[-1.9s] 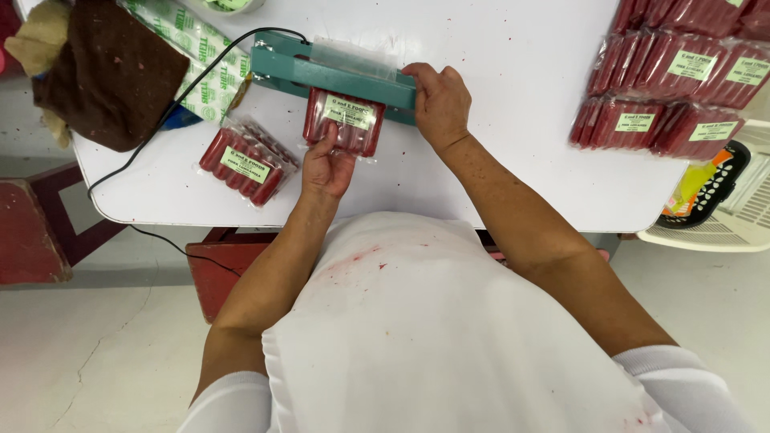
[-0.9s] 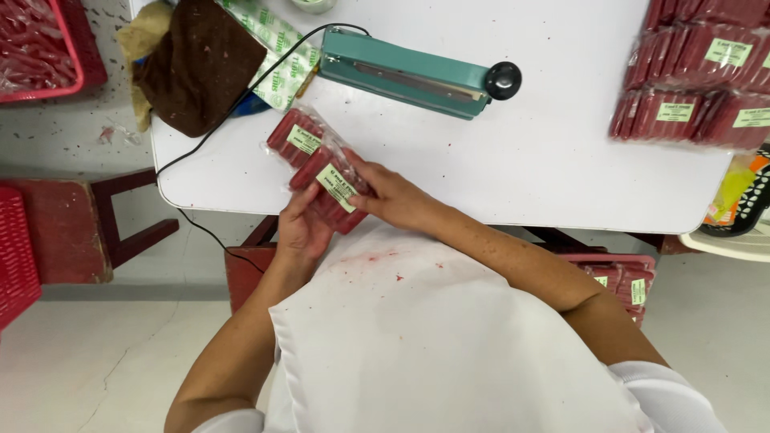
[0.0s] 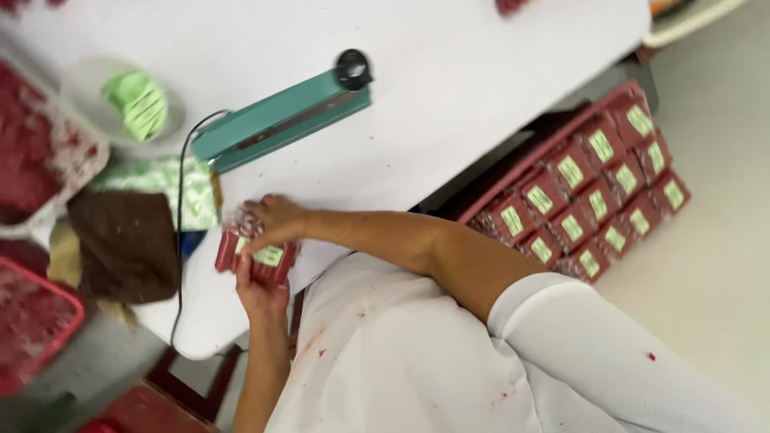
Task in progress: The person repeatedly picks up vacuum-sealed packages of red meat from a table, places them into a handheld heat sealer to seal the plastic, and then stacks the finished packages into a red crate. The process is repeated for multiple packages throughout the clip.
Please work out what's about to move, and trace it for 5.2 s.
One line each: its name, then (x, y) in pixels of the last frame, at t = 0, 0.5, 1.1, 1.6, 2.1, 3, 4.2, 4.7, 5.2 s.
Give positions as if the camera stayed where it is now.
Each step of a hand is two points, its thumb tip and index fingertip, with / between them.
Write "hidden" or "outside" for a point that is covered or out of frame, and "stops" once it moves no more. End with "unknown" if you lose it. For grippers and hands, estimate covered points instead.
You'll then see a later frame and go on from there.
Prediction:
labelled pack of red sausages: (267, 257) (442, 187) (598, 309) (582, 309) (576, 289) (576, 289) (576, 289) (576, 289) hidden
small stack of red sausage packs: (238, 243) (450, 155) (606, 307) hidden hidden hidden hidden hidden hidden
left hand: (237, 247)/(248, 235) (459, 183)/(437, 151) (618, 323)/(625, 286) (600, 321)/(619, 312) (542, 247)/(553, 234) (351, 257)/(340, 256) (351, 256)/(341, 256) (327, 241)/(321, 243) (350, 236)/(343, 240)
right hand: (240, 256)/(245, 203) (461, 189)/(488, 130) (599, 320)/(586, 301) (572, 323)/(557, 314) (570, 302)/(561, 310) (513, 272)/(524, 261) (513, 249)/(534, 230) (455, 226)/(446, 206) outside

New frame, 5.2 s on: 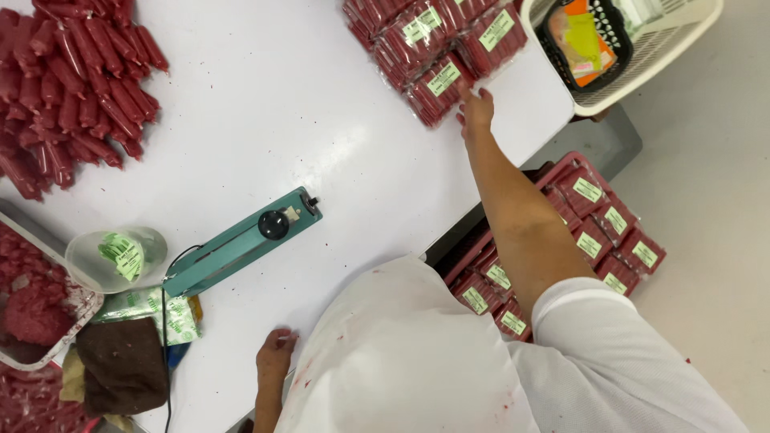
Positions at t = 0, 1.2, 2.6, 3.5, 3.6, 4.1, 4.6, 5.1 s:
labelled pack of red sausages: (439, 85) (271, 298) (255, 272) (249, 275) (249, 276) (255, 274) (272, 279) (352, 223)
left hand: (294, 333)/(291, 335) (257, 310)/(243, 286) (241, 291)/(238, 279) (231, 291)/(224, 279) (232, 290)/(225, 278) (240, 289)/(237, 276) (257, 296)/(249, 281) (340, 221)/(327, 208)
right hand: (459, 85)/(477, 89) (304, 337)/(281, 277) (256, 217)/(242, 216) (263, 214)/(249, 218) (265, 215)/(251, 218) (268, 216)/(252, 219) (235, 242)/(223, 233) (348, 223)/(344, 184)

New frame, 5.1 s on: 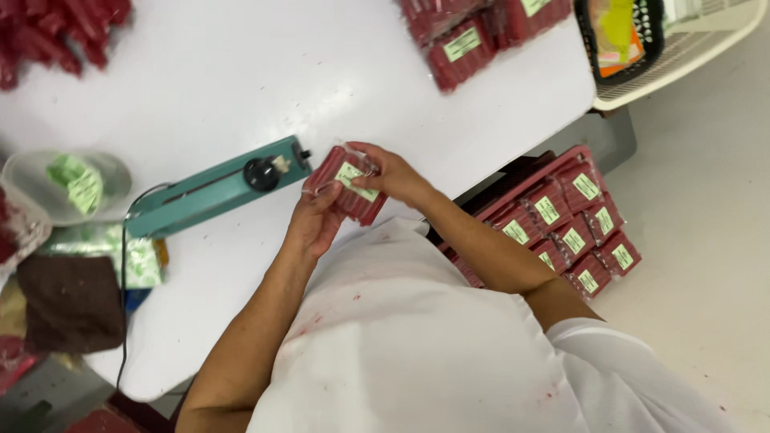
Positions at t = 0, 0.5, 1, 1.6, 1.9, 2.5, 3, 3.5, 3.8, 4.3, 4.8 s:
teal heat sealer: (217, 192) (217, 192) (217, 192) (217, 192) (213, 192) (227, 186) (232, 188) (230, 187) (229, 188) (206, 194) (221, 191)
labelled pack of red sausages: (349, 184) (393, 116) stops
labelled pack of red sausages: (460, 52) (459, 47) (446, 94) (289, 236) (260, 229) (235, 219) (233, 219) (233, 219) (234, 219) (276, 230) (380, 151)
left hand: (340, 182)/(325, 164) (349, 196)/(350, 189) (364, 188)/(364, 180) (276, 234)/(273, 215) (238, 238)/(241, 211) (217, 237)/(215, 224) (215, 233)/(213, 218) (214, 233)/(213, 217) (220, 235)/(216, 220) (262, 247)/(254, 225) (384, 158)/(371, 143)
right hand: (347, 185)/(348, 140) (454, 54)/(483, 15) (444, 91)/(462, 90) (351, 203)/(347, 148) (231, 190)/(212, 164) (245, 158)/(227, 159) (263, 156)/(232, 155) (256, 154)/(230, 155) (256, 155)/(230, 157) (233, 197)/(212, 172) (385, 136)/(393, 111)

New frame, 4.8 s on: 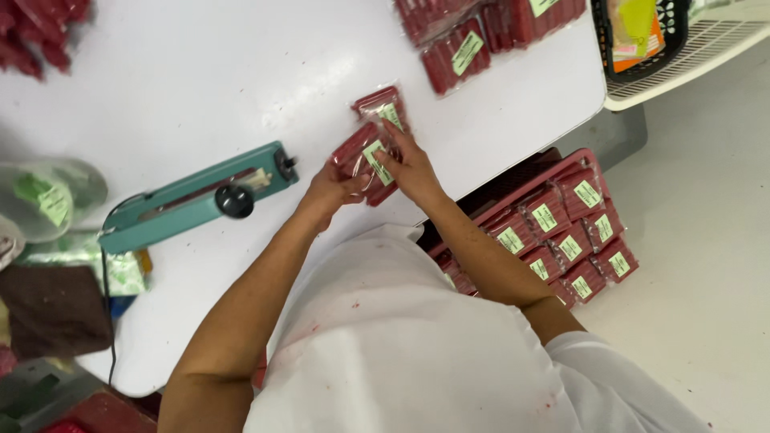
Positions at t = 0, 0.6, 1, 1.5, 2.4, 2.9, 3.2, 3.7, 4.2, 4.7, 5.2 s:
labelled pack of red sausages: (368, 162) (388, 119) (388, 119) (388, 119) (388, 119) (388, 119) (388, 119) (388, 119) (388, 119) (388, 119) hidden
labelled pack of red sausages: (458, 57) (455, 63) (437, 113) (291, 260) (217, 234) (217, 233) (215, 232) (217, 232) (254, 241) (377, 158) (392, 126)
left hand: (371, 175)/(358, 155) (378, 155)/(374, 165) (387, 155)/(408, 152) (271, 258)/(273, 235) (193, 258)/(194, 236) (186, 252)/(193, 235) (184, 251)/(190, 233) (185, 256)/(191, 235) (234, 261)/(230, 233) (380, 161)/(364, 145) (380, 124)/(366, 155)
right hand: (372, 152)/(381, 122) (461, 56)/(486, 63) (432, 144)/(462, 114) (351, 234)/(345, 197) (211, 188)/(196, 187) (226, 172)/(205, 170) (228, 170)/(205, 166) (227, 171)/(202, 168) (209, 227)/(183, 203) (380, 153)/(385, 115) (545, 2)/outside

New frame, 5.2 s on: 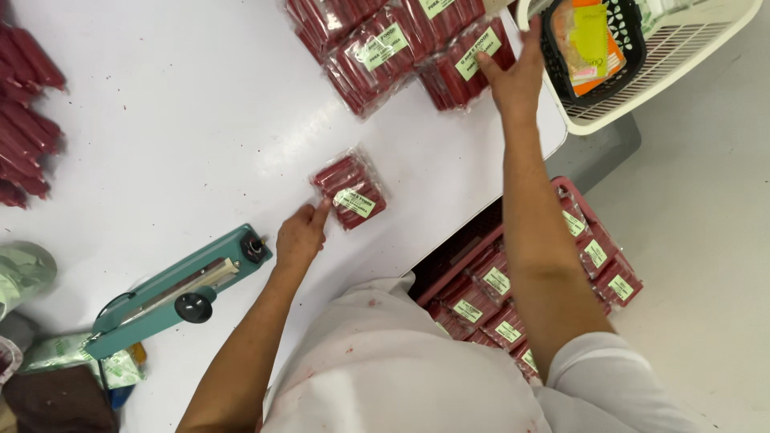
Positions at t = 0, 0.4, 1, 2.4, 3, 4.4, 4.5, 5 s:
labelled pack of red sausages: (476, 58) (438, 126) (225, 406) (201, 318) (195, 321) (293, 290) (319, 261) (355, 194)
left hand: (331, 200)/(324, 229) (359, 244)/(369, 238) (173, 383)/(218, 370) (173, 349)/(172, 330) (162, 355)/(172, 323) (281, 312)/(275, 278) (314, 275)/(301, 249) (339, 203)/(326, 226)
right hand: (478, 59)/(537, 21) (425, 142)/(456, 123) (221, 417)/(221, 389) (175, 299)/(160, 297) (193, 271)/(174, 274) (294, 297)/(289, 252) (317, 265)/(319, 221) (479, 77)/(528, 49)

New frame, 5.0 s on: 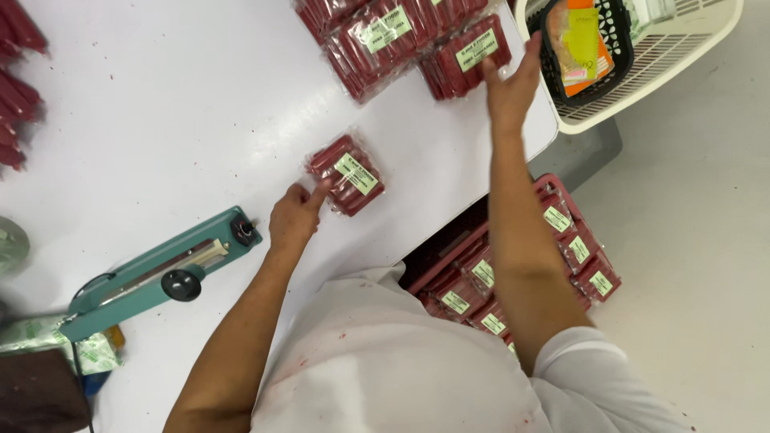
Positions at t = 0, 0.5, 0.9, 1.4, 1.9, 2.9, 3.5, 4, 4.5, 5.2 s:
teal heat sealer: (162, 277) (162, 277) (162, 277) (157, 282) (169, 267) (175, 257) (147, 282) (163, 275) stops
labelled pack of red sausages: (474, 54) (435, 118) (232, 346) (232, 344) (164, 320) (162, 309) (186, 337) (328, 235) (353, 183) (381, 227)
left hand: (331, 182)/(317, 205) (355, 248)/(358, 235) (215, 336)/(227, 298) (217, 333)/(217, 312) (147, 337)/(157, 305) (149, 327)/(159, 299) (178, 347)/(178, 315) (329, 236)/(314, 208) (348, 182)/(310, 175) (385, 226)/(378, 207)
right hand: (475, 63)/(524, 36) (427, 133)/(455, 116) (281, 337)/(284, 287) (158, 323)/(126, 315) (154, 280)/(141, 278) (192, 243)/(158, 254) (132, 327)/(121, 297) (330, 226)/(332, 181) (344, 142)/(349, 137) (376, 219)/(401, 181)

